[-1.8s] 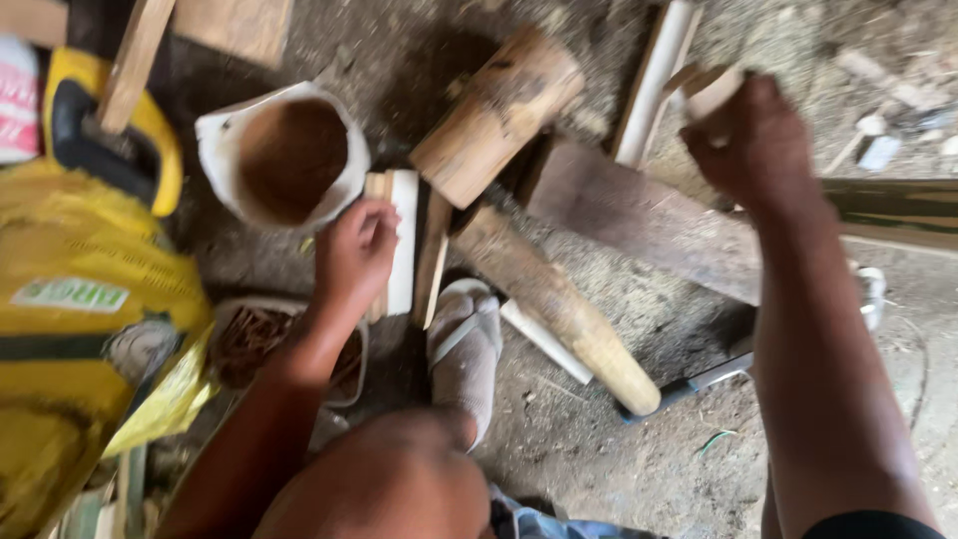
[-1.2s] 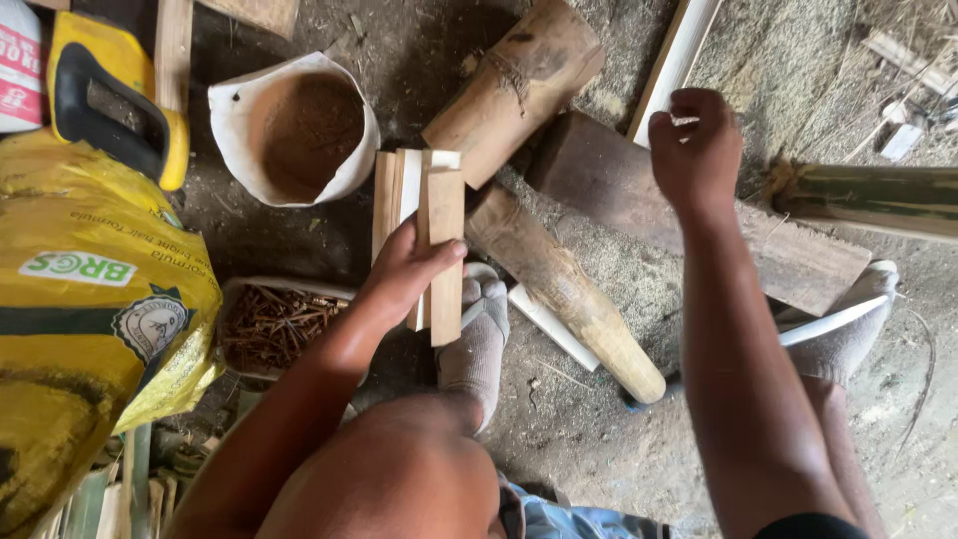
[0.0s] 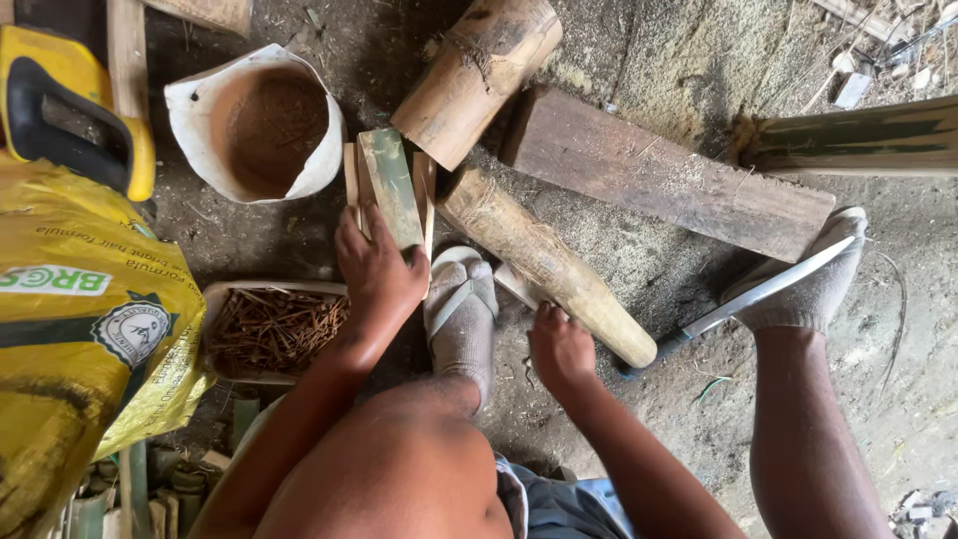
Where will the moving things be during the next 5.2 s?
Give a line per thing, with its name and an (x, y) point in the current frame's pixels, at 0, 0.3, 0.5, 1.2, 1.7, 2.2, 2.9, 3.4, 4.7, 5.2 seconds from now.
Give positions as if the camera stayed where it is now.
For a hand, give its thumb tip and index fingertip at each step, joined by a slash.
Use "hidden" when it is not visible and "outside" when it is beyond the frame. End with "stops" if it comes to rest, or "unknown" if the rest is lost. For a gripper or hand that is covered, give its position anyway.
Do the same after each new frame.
short hollow bamboo tube: (477, 78) (477, 78) (477, 78) (487, 36) (465, 13) (798, 150) (912, 305) outside hidden hidden
thick wooden club: (548, 268) (548, 268) (548, 268) (548, 268) (548, 268) (548, 268) (548, 268) (548, 268) (703, 422) (926, 430)
machete with black and blue handle: (741, 302) (741, 302) (741, 302) (741, 302) (741, 302) (741, 302) (770, 358) (810, 368) (643, 361) (662, 349)
green-skinned bamboo slat: (392, 192) (387, 198) (387, 203) (393, 236) stops
brown-green bamboo slat: (531, 296) (528, 297) (527, 303) (528, 292) (507, 209) (470, 86) stops
left hand: (418, 249)/(361, 204) (413, 251)/(363, 207) (407, 250)/(361, 207) (510, 81)/outside (492, 144)/outside (668, 219)/(685, 67) (764, 197)/(825, 111) outside/(938, 205) (631, 505)/(625, 488) (640, 485)/(627, 468)
right hand: (529, 332)/(548, 309) (547, 327)/(549, 306) (534, 325)/(546, 304) (548, 320)/(546, 285) (517, 177)/(522, 153) (662, 224)/(787, 131) (943, 310)/(898, 280) (852, 393)/(812, 357) outside/(727, 512) outside

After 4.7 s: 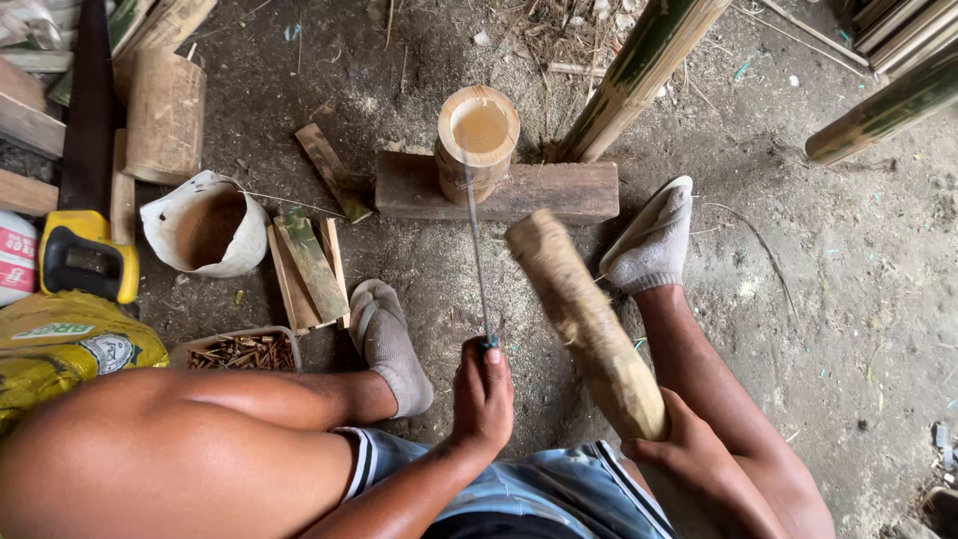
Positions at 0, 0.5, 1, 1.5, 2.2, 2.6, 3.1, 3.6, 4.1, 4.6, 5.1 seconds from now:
thick wooden club: (594, 332) (610, 204) (773, 125) (739, 107) (509, 159) (571, 47) outside outside (642, 11) (483, 84) outside
machete with black and blue handle: (479, 269) (498, 264) (497, 259) (493, 259) (491, 276) (437, 221) (426, 168) (421, 177) (411, 149) (403, 156) (397, 161)
left hand: (494, 349)/(504, 357) (508, 346)/(509, 352) (504, 342)/(510, 351) (503, 339)/(510, 351) (501, 339)/(510, 356) (429, 259)/(432, 301) (419, 206)/(418, 248) (412, 201)/(411, 242) (402, 196)/(385, 208) (387, 194)/(370, 201) (379, 220)/(361, 216)
right hand: (623, 444)/(638, 385) (605, 374)/(652, 303) (650, 334)/(740, 229) (639, 321)/(732, 210) (576, 264)/(606, 201) (594, 248)/(657, 148) (739, 83)/outside outside (631, 190)/(708, 89) (554, 215)/(582, 140) (640, 163)/(643, 166)

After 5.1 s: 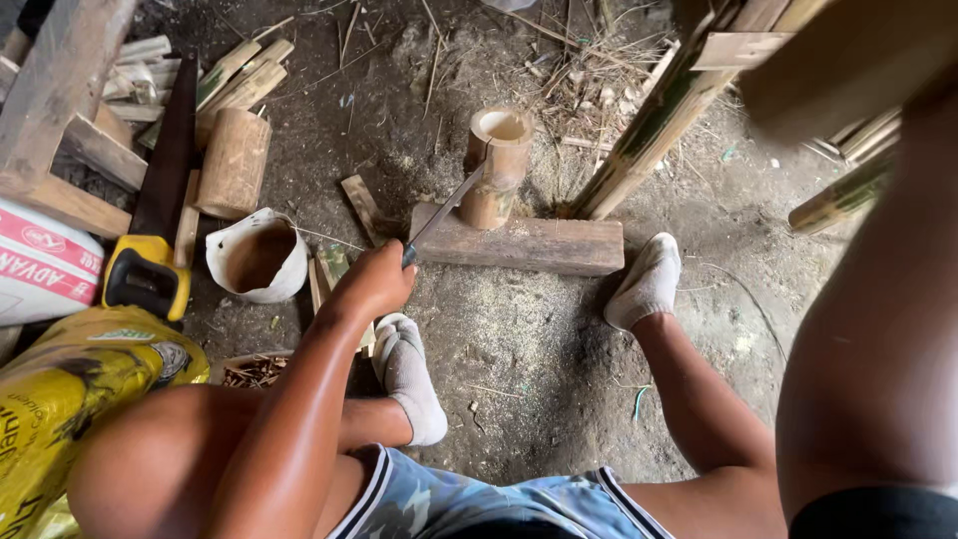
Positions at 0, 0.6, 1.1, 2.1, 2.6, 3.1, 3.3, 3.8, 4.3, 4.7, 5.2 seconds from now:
short hollow bamboo tube: (494, 168) (494, 168) (494, 168) (487, 164) (516, 175) (519, 183) (523, 187) (526, 189) (532, 188) (532, 190) (527, 208)
thick wooden club: (853, 67) (470, 133) (492, 238) (551, 352) stops
machete with black and blue handle: (436, 220) (434, 236) (435, 278) (445, 274) (452, 269) (437, 271) (484, 282) (517, 302) (528, 300) (534, 302) (537, 307)
left hand: (414, 267)/(398, 264) (413, 288)/(401, 266) (412, 324)/(403, 313) (421, 314)/(427, 328) (438, 305)/(435, 328) (418, 363)/(425, 349) (460, 375)/(458, 370) (508, 384)/(500, 389) (520, 381)/(515, 387) (528, 386)/(523, 393) (537, 390)/(536, 397)
right hand: (637, 233)/(639, 235) (532, 285)/(560, 203) (535, 312)/(553, 289) (515, 180)/(493, 175) (557, 184)/(548, 179) (538, 196)/(534, 188) (550, 222)/(554, 196) (548, 227)/(553, 207) (555, 227)/(556, 205) (557, 228)/(555, 204) (565, 241)/(577, 212)

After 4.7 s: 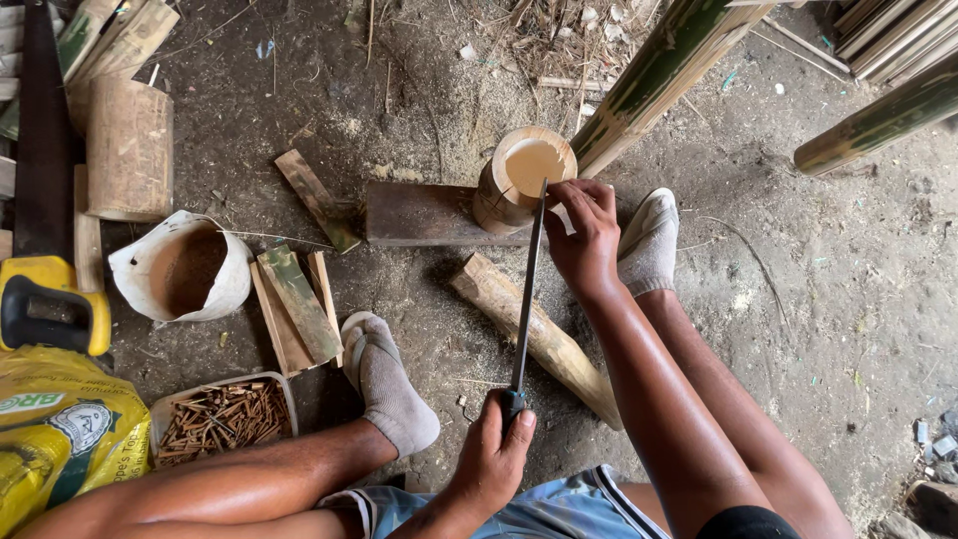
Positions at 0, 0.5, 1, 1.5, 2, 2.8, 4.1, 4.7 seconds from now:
short hollow bamboo tube: (524, 180) (517, 202) stops
thick wooden club: (539, 338) (539, 338) (554, 350) (855, 301) (576, 230) (527, 256) (592, 254) (534, 361)
machete with black and blue handle: (527, 307) (530, 311) (527, 316) (521, 319) (510, 322) (458, 275) (462, 268) (438, 314)
left hand: (529, 412)/(522, 417) (540, 414)/(537, 419) (535, 421)/(532, 427) (530, 422)/(527, 428) (511, 406)/(509, 411) (424, 334)/(413, 330) (418, 339)/(406, 334) (405, 367)/(381, 342)
right hand: (550, 213)/(549, 186) (558, 225)/(574, 192) (559, 378)/(579, 337) (796, 414)/(878, 355) (597, 322)/(649, 244) (555, 333)/(591, 260) (526, 317)/(564, 248) (559, 362)/(576, 335)

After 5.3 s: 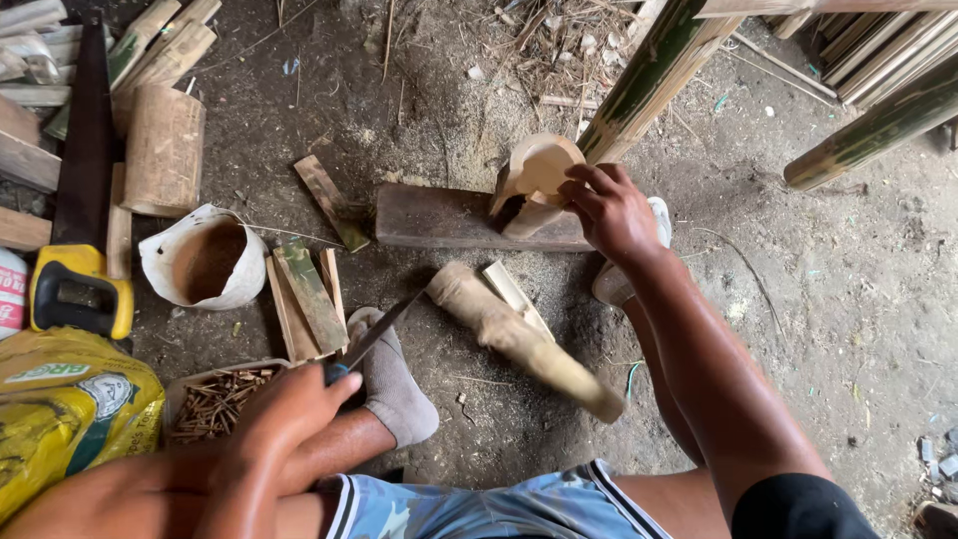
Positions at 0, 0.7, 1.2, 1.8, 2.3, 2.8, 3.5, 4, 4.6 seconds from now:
short hollow bamboo tube: (536, 184) (498, 136) (492, 143) (536, 159) stops
thick wooden club: (524, 341) (524, 341) (524, 341) (524, 341) (525, 355) (768, 263) (529, 191) (516, 205) (560, 215)
machete with black and blue handle: (374, 335) (500, 262) (502, 264) (503, 268) (500, 266) (508, 256) (495, 285) (480, 286) (493, 273)
left hand: (352, 381)/(330, 408) (480, 353)/(473, 359) (489, 352)/(485, 361) (490, 356)/(483, 364) (480, 354)/(460, 366) (476, 338)/(462, 347) (480, 344)/(474, 364) (469, 320)/(464, 343) (468, 327)/(462, 352)
right hand: (565, 200)/(559, 190) (531, 194)/(534, 169) (529, 195)/(528, 168) (530, 254)/(547, 221) (537, 374)/(545, 344) (794, 365)/(875, 311) (576, 279)/(614, 200) (566, 276)/(586, 231) (579, 294)/(598, 246)

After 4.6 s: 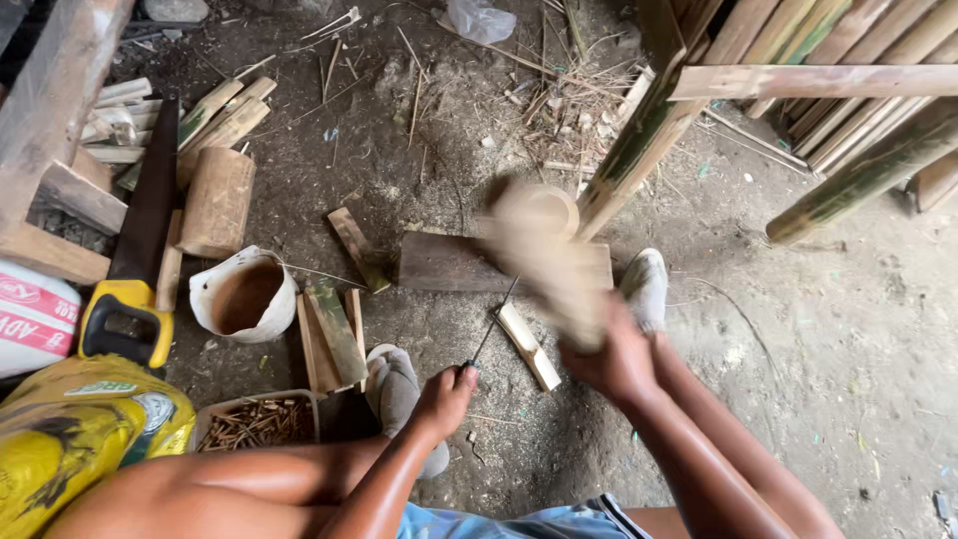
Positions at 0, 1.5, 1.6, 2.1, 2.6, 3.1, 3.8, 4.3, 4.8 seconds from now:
short hollow bamboo tube: (545, 217) (545, 217) (545, 217) (545, 217) (545, 217) (545, 217) (535, 164) (464, 229) (514, 318)
thick wooden club: (549, 269) (521, 425) (509, 440) stops
machete with black and blue handle: (493, 322) (406, 379) (412, 382) (393, 320) (341, 321) (381, 356) (402, 330) (375, 245) (485, 215)
pale split bamboo strip: (528, 346) (528, 346) (528, 346) (512, 359) (384, 317) (352, 309) stops
split bamboo strip with brown skin: hidden (441, 227) (441, 227) (441, 227) (441, 227) (441, 213) (338, 287) stops
left hand: (469, 371)/(463, 396) (424, 380)/(419, 404) (429, 385)/(423, 408) (420, 369)/(418, 386) (389, 363)/(389, 372) (405, 367)/(409, 376) (433, 379)/(432, 390) (435, 326)/(429, 323) (491, 319)/(475, 324)
right hand: (568, 338)/(583, 296) (541, 438)/(554, 397) (527, 402)/(548, 368) (517, 381)/(532, 359) (399, 338)/(402, 308) (444, 237)/(457, 224) (553, 191)/(563, 194) (537, 273)/(520, 269) (553, 345)/(545, 323)

